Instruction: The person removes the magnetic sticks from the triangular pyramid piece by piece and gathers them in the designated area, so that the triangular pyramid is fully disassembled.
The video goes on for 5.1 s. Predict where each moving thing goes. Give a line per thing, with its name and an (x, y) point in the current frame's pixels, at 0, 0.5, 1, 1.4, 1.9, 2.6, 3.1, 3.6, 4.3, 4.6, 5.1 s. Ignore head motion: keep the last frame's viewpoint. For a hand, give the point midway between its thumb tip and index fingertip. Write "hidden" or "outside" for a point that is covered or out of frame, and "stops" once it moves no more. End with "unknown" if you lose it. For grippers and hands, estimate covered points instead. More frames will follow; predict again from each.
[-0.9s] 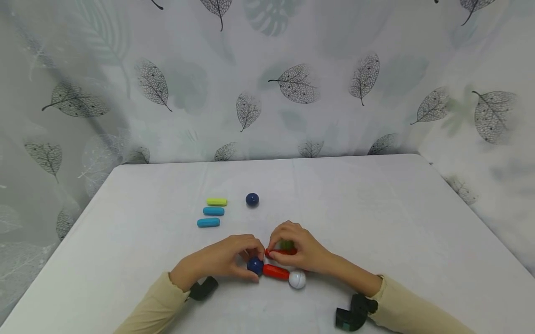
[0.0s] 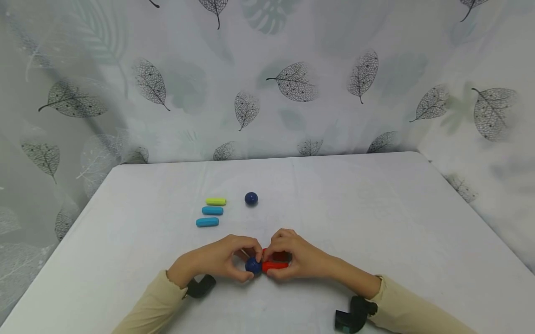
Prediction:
dark blue magnetic ball: (253, 266) (252, 268) (247, 265) (251, 244) (264, 226) (275, 210) (281, 201) stops
left hand: (259, 269) (256, 273) (253, 267) (256, 247) (268, 230) (280, 212) (286, 204) (288, 203) (289, 207) (285, 217) (269, 235)

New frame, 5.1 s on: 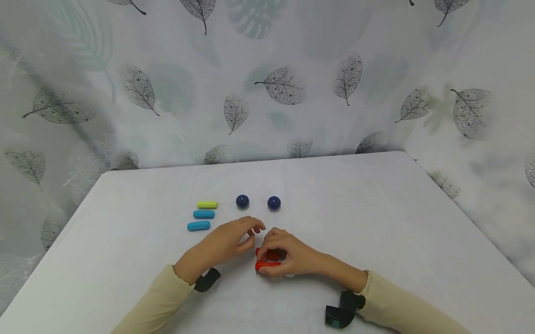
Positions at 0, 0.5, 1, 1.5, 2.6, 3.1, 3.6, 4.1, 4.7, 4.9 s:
red magnetic stick: (268, 254) (268, 254) (264, 250) (264, 251) (239, 246) (213, 244) (198, 239) stops
white magnetic ball: (289, 274) (287, 269) (287, 269) (285, 262) stops
left hand: (259, 236) (264, 251) (264, 253) (265, 253) (235, 250) (209, 247) (194, 242) (194, 237) (213, 237) (227, 247)
right hand: (262, 267) (267, 246) (263, 253) (276, 264) (281, 267) stops

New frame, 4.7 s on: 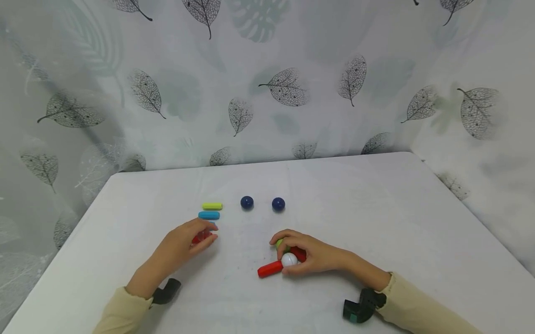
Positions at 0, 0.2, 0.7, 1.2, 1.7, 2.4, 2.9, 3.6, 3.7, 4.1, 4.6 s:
red magnetic stick: (270, 269) (270, 269) (270, 269) (267, 265) (266, 263) (254, 244) (235, 243) (202, 249) (198, 251) stops
left hand: (218, 237) (231, 247) (252, 262) (274, 267) (273, 265) (260, 247) (241, 247) (209, 253) stops

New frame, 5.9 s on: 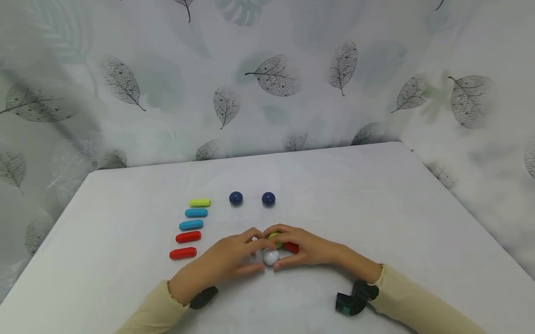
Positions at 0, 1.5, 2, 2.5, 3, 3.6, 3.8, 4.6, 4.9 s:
white magnetic ball: (271, 257) (262, 246) (255, 228) (254, 214) (254, 206) (255, 201) (256, 200) (257, 206) (256, 206)
left hand: (271, 259) (263, 248) (258, 230) (259, 216) (257, 207) (258, 201) (259, 200) (257, 212) (264, 223)

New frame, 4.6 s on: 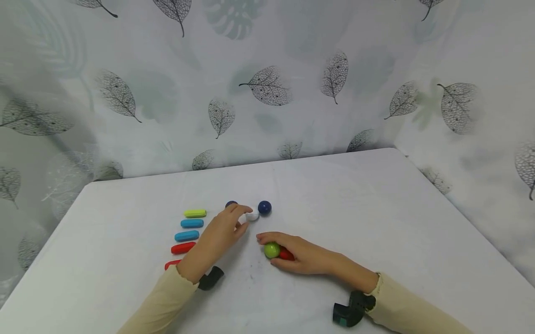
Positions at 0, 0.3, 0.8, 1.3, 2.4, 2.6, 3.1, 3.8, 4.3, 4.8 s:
lime green magnetic ball: (272, 250) (271, 248) (267, 251) (265, 250) (258, 248) (252, 238) (235, 226) (217, 217) stops
left hand: (252, 220) (259, 232) (275, 250) (272, 251) (265, 248) (258, 240) (241, 228) (221, 218) (221, 218) (224, 211)

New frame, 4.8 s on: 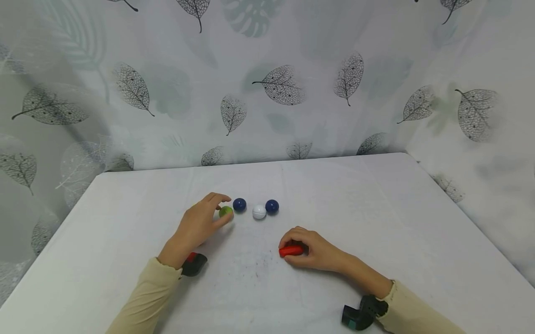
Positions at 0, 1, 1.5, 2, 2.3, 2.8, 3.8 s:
red magnetic stick: (291, 250) (284, 253) (281, 252) (280, 254) (273, 255) (259, 260) (197, 280)
left hand: (233, 208) (267, 235) (279, 253) (278, 255) (272, 256) (257, 261) (197, 286)

